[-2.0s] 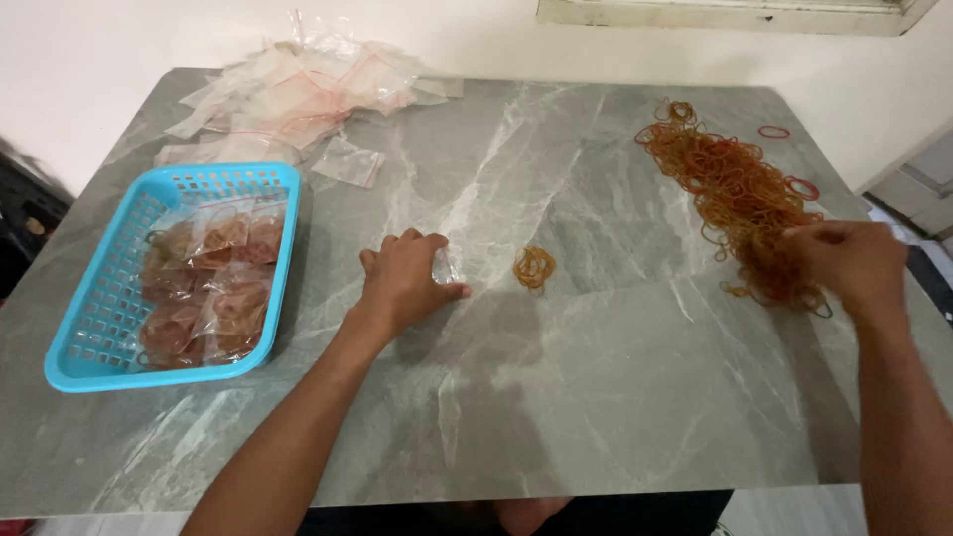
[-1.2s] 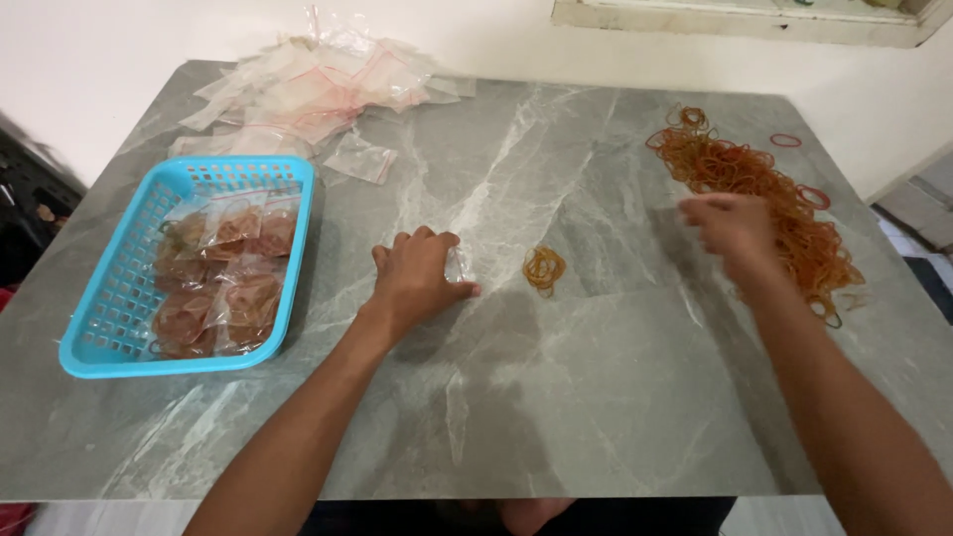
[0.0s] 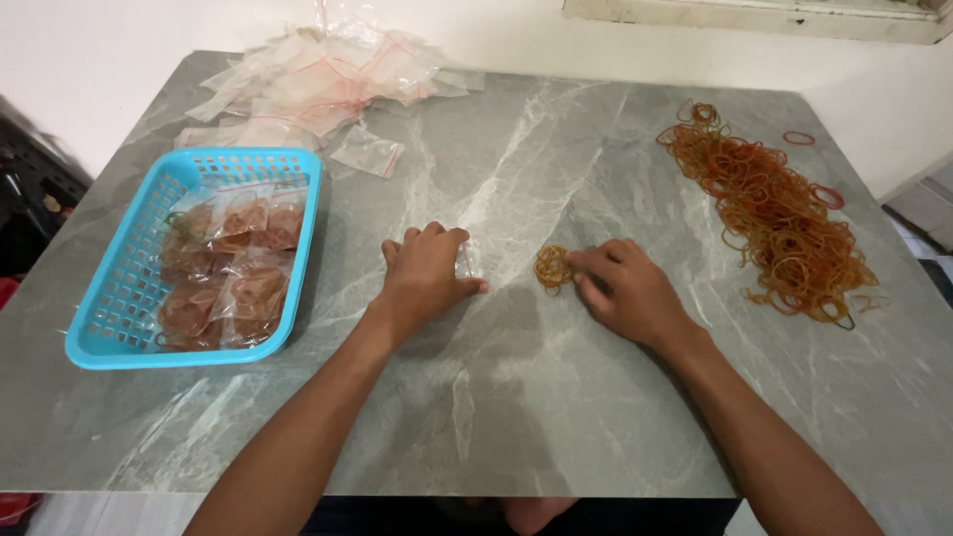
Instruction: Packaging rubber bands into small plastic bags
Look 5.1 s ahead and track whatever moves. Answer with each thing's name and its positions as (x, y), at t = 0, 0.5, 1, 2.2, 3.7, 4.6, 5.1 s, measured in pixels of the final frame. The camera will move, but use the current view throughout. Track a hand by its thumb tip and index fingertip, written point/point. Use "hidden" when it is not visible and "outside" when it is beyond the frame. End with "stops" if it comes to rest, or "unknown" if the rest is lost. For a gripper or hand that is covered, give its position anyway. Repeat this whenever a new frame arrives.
small clear zip bag: (468, 261) (468, 261) (467, 261) (468, 258) (552, 215) (539, 208) (534, 191)
tan rubber band: hidden hidden hidden (575, 248) (576, 214) (540, 204) (530, 193)
left hand: (480, 287)/(465, 239) (487, 287)/(463, 245) (486, 289)/(461, 255) (478, 287)/(465, 235) (558, 250)/(558, 185) (557, 234)/(549, 181) (549, 218)/(549, 151)
right hand: (577, 276)/(569, 260) (786, 243)/(784, 257) (740, 222)/(764, 226) (580, 250)/(587, 249) (577, 204)/(592, 208) (553, 176)/(535, 209) (555, 159)/(571, 210)

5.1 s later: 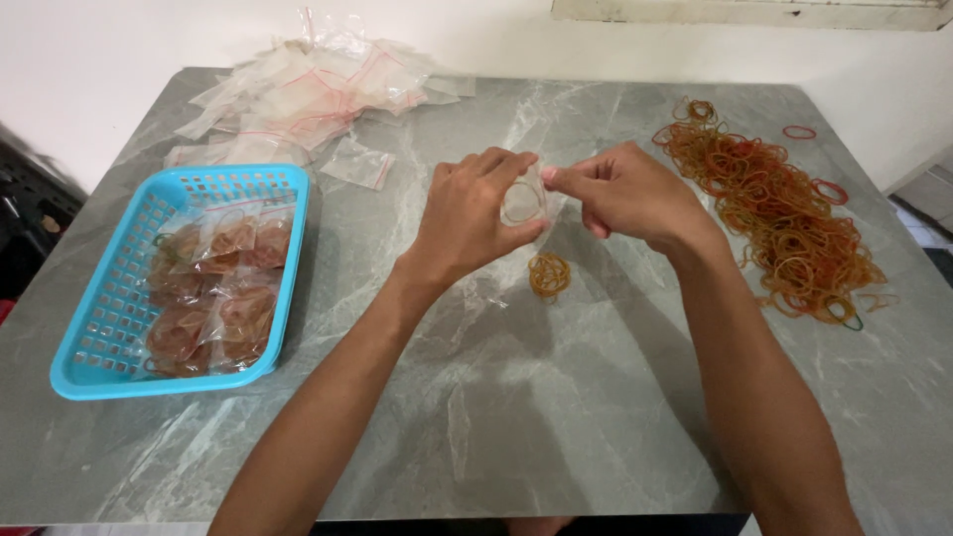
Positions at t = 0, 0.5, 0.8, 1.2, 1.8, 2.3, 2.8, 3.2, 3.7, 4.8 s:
small clear zip bag: (524, 201) (525, 208) (499, 196) (504, 206) (513, 214) (542, 231) (538, 231) (529, 227) (510, 212) (524, 233)
tan rubber band: (520, 203) (517, 212) (491, 207) (495, 216) (504, 223) (530, 239) hidden hidden hidden hidden
tan rubber band: hidden hidden hidden hidden (580, 210) (569, 213) (545, 221) (532, 230) hidden hidden
left hand: (541, 228)/(538, 160) (549, 228)/(539, 170) (517, 223)/(508, 162) (516, 235)/(511, 176) (523, 242)/(522, 180) (549, 260)/(553, 196) (547, 259)/(551, 195) (545, 253)/(545, 193) (520, 240)/(521, 181) (533, 260)/(536, 205)
right hand: (542, 169)/(560, 221) (532, 158)/(527, 221) (561, 221)/(564, 222) (563, 269)/(574, 270) (592, 216)/(602, 218) (578, 218)/(592, 223) (556, 219)/(567, 225) (552, 222)/(544, 235) (560, 221)/(564, 217) (612, 215)/(621, 226)

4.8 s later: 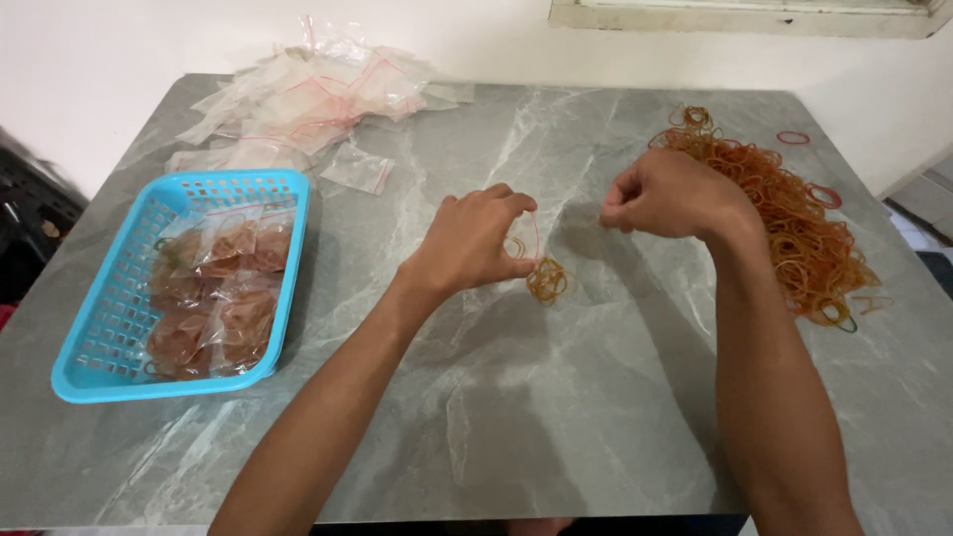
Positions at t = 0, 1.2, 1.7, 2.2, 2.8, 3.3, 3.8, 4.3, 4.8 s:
small clear zip bag: (521, 237) (529, 219) (527, 217) (506, 215) (514, 232) (533, 250) (535, 243) (523, 224) (525, 223)
tan rubber band: (599, 231) (527, 219) (521, 220) hidden hidden hidden hidden hidden hidden
tan rubber band: hidden hidden hidden hidden (565, 260) (557, 250) (544, 239) (529, 222) hidden
left hand: (530, 263)/(532, 209) (543, 245)/(536, 185) (551, 240)/(536, 181) (518, 241)/(511, 186) (521, 257)/(524, 206) (533, 277)/(542, 222) (538, 273)/(545, 216) (541, 250)/(537, 194) (539, 245)/(537, 189)
right hand: (607, 219)/(617, 230) (539, 185)/(532, 225) (541, 152)/(534, 213) (573, 269)/(574, 262) (571, 258)/(583, 252) (567, 252)/(578, 250) (558, 236)/(567, 240) (552, 215)/(545, 226) (540, 167)/(527, 222)

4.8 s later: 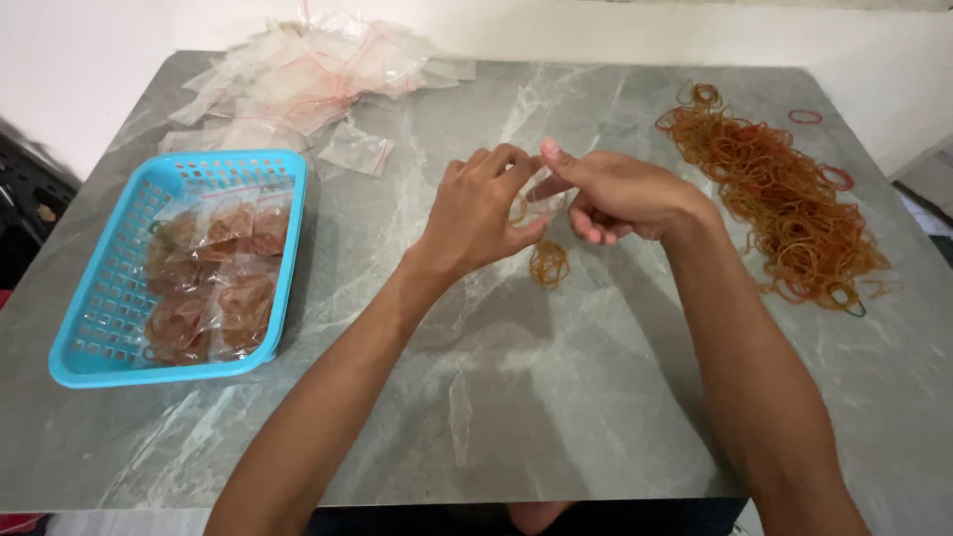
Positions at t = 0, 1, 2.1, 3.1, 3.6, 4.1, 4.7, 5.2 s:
small clear zip bag: (529, 204) (520, 199) (508, 191) (530, 209) (521, 202) (514, 192) (513, 203) (512, 191)
tan rubber band: hidden hidden hidden (550, 200) (530, 194) (523, 183) hidden hidden
left hand: (542, 227)/(541, 168) (548, 212)/(536, 177) (529, 211)/(523, 161) (546, 236)/(537, 185) (541, 216)/(526, 171) (535, 206)/(520, 156) (533, 209)/(526, 172) (529, 202)/(520, 153)
right hand: (545, 144)/(530, 202) (532, 153)/(510, 207) (556, 241)/(544, 229) (571, 189)/(573, 184) (535, 185)/(535, 186) (564, 106)/(541, 163) (536, 134)/(500, 221) (535, 132)/(504, 196)

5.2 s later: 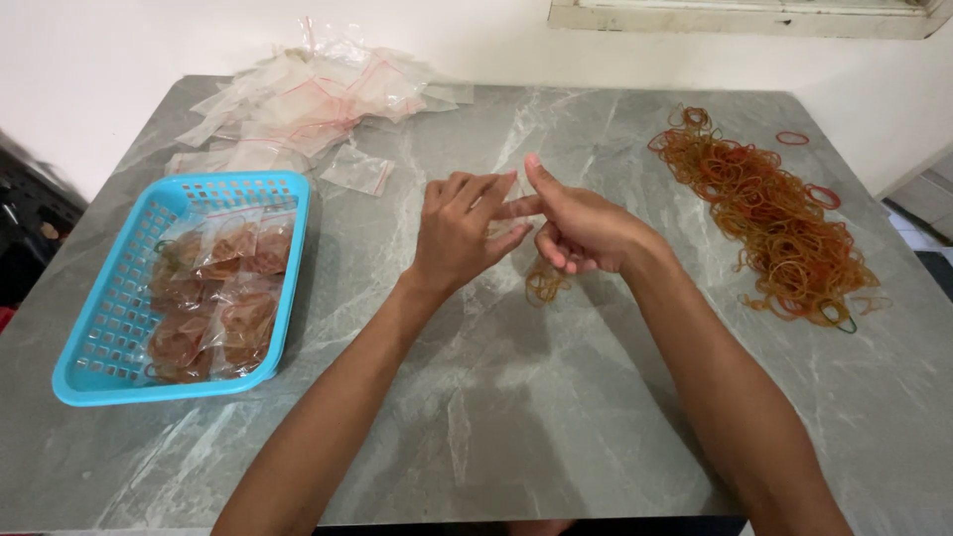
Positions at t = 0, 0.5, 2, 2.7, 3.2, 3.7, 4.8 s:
small clear zip bag: (508, 211) (503, 211) (520, 236) (512, 232) (505, 230) (496, 236) (527, 249)
tan rubber band: hidden hidden (546, 220) (518, 224) hidden hidden hidden
left hand: (524, 221)/(516, 175) (524, 221)/(510, 171) (538, 264)/(532, 212) (540, 258)/(530, 204) (537, 248)/(525, 199) (509, 262)/(498, 213) (546, 273)/(540, 224)
right hand: (530, 156)/(500, 216) (529, 156)/(513, 201) (560, 216)/(571, 212) (532, 211)/(555, 241) (520, 222)/(558, 276) (559, 251)/(560, 252) (551, 236)/(574, 239)

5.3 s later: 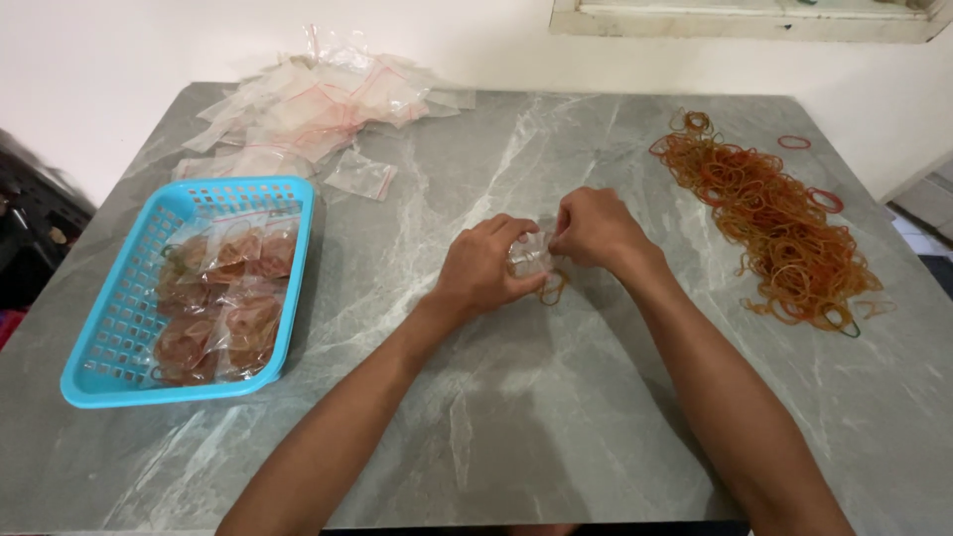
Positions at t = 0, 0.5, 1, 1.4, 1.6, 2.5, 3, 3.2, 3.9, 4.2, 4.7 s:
small clear zip bag: (529, 255) (515, 243) (521, 247) (515, 244) (511, 238) (510, 240) (498, 230) (500, 231) (518, 248) (527, 252) (528, 245)
tan rubber band: (545, 243) (530, 234) (533, 243) (521, 238) hidden hidden hidden hidden hidden hidden hidden
tan rubber band: hidden hidden hidden hidden hidden hidden hidden (544, 276) (574, 221) (572, 216) (538, 234)
left hand: (549, 276)/(537, 229) (540, 267)/(524, 218) (537, 273)/(531, 221) (540, 266)/(528, 213) (539, 257)/(526, 205) (533, 253)/(523, 209) (522, 250)/(503, 197) (519, 255)/(505, 200) (541, 268)/(534, 212) (551, 272)/(544, 218) (549, 264)/(535, 211)
right hand: (543, 247)/(561, 240) (543, 233)/(547, 233) (544, 247)/(555, 230) (529, 236)/(539, 209) (527, 200)/(525, 188) (526, 170)/(509, 187) (560, 241)/(556, 243) (556, 272)/(549, 266) (582, 223)/(596, 221) (579, 219)/(595, 218) (547, 227)/(555, 228)

